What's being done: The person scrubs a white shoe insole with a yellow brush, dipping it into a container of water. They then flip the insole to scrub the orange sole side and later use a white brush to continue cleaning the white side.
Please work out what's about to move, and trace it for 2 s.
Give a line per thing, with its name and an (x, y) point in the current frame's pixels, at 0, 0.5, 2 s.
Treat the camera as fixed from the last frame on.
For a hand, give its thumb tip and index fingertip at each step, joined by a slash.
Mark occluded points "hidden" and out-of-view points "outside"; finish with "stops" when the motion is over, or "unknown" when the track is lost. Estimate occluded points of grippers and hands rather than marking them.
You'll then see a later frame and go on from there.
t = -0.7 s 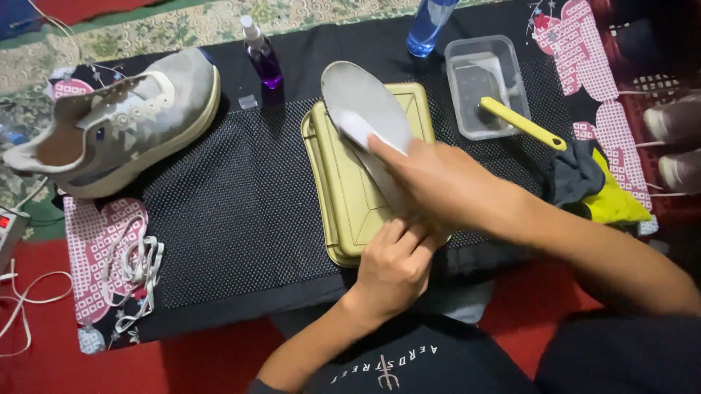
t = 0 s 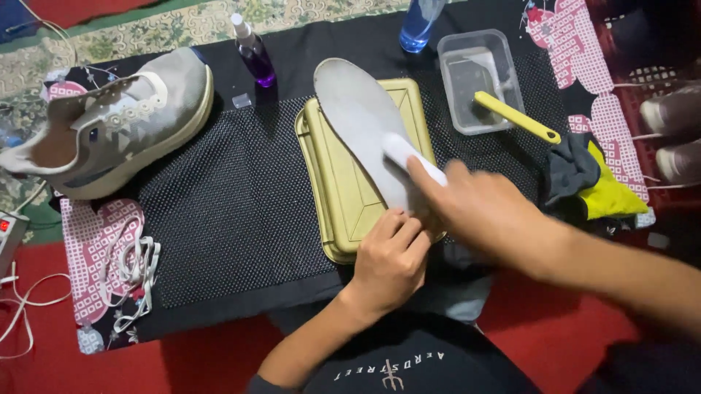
white scrubbing brush: (412, 159) (415, 133) (412, 158)
right hand: (436, 195)/(407, 156) (441, 181)/(417, 129) (447, 204)/(418, 161)

